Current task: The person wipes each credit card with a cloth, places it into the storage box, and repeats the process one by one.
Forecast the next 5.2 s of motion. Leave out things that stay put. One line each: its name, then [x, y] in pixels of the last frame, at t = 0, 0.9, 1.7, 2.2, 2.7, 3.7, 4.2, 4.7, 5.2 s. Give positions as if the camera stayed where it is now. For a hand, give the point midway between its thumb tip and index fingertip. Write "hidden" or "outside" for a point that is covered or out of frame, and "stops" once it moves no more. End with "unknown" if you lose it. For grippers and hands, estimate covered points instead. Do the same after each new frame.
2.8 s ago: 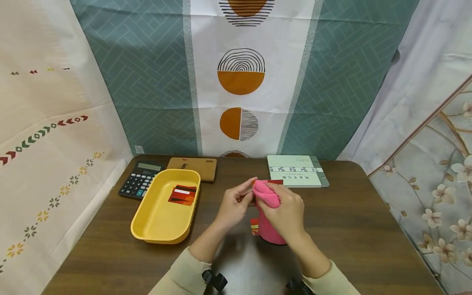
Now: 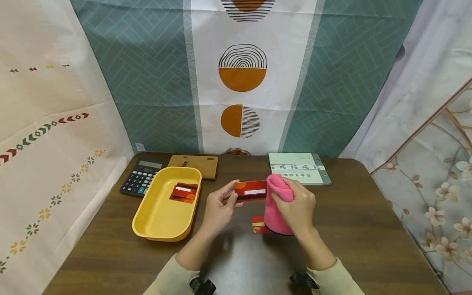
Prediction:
red credit card: [251, 191] [192, 176] [184, 191] stops
red credit card: [260, 225] [260, 225] [260, 225] [260, 225] [260, 225] [264, 224] [264, 227] [252, 218] [255, 189]
pink cloth: [278, 205] [294, 205] [294, 208] [298, 209] [299, 209] [302, 209] [300, 210] [299, 211] [293, 206]
left hand: [237, 187] [176, 176] [171, 186] [179, 173] [226, 188] [258, 223] [258, 226] [246, 216] [244, 187]
right hand: [275, 185] [294, 184] [291, 187] [297, 187] [299, 187] [303, 188] [301, 189] [298, 190] [290, 185]

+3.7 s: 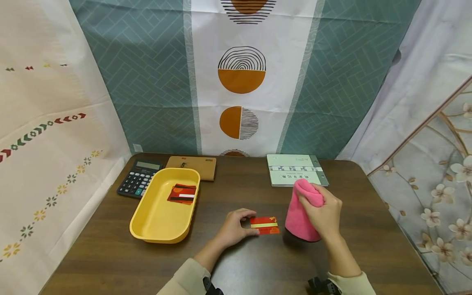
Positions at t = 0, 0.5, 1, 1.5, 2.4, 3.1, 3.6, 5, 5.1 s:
red credit card: [264, 225] [264, 228] [252, 218] [255, 190] [260, 191] [273, 183] [266, 187] [265, 193] [263, 194]
pink cloth: [301, 211] [299, 212] [298, 212] [292, 207] [277, 208] [276, 215] [293, 206] stops
left hand: [257, 224] [257, 227] [245, 217] [243, 189] [260, 189] [259, 186] [256, 187] [251, 193] [250, 195]
right hand: [302, 189] [300, 190] [297, 192] [289, 187] [269, 188] [263, 196] [284, 185] [290, 189] [293, 189]

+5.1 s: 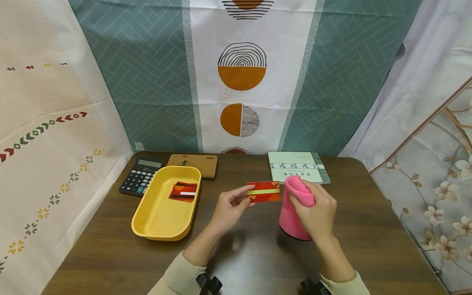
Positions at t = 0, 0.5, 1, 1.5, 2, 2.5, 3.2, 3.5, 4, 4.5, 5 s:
red credit card: [263, 192] [254, 183] [260, 184] [263, 185] [264, 184] [264, 183] [255, 187] [257, 187] [260, 188] [261, 189] [239, 188]
pink cloth: [294, 208] [293, 209] [282, 208] [283, 204] [275, 205] [279, 210] [274, 208] [272, 207] [281, 205] [281, 205] [292, 207]
left hand: [250, 193] [241, 188] [247, 185] [251, 182] [259, 185] [252, 184] [254, 188] [254, 187] [249, 188] [248, 189] [227, 183]
right hand: [293, 187] [294, 187] [278, 187] [279, 180] [264, 184] [271, 189] [262, 190] [258, 190] [272, 184] [275, 186] [286, 188]

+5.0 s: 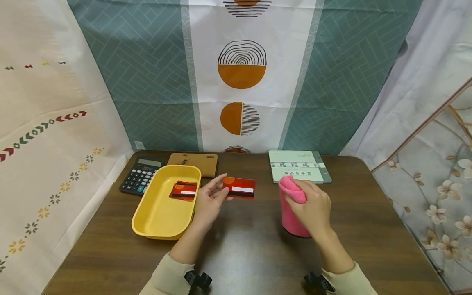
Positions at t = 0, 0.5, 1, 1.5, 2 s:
red credit card: [239, 188] [210, 179] [183, 174] [183, 188] [185, 190]
pink cloth: [292, 206] [294, 207] [295, 208] [295, 211] [309, 222]
left hand: [227, 182] [195, 175] [169, 172] [170, 185] [175, 186]
right hand: [286, 187] [289, 188] [291, 189] [290, 190] [296, 200]

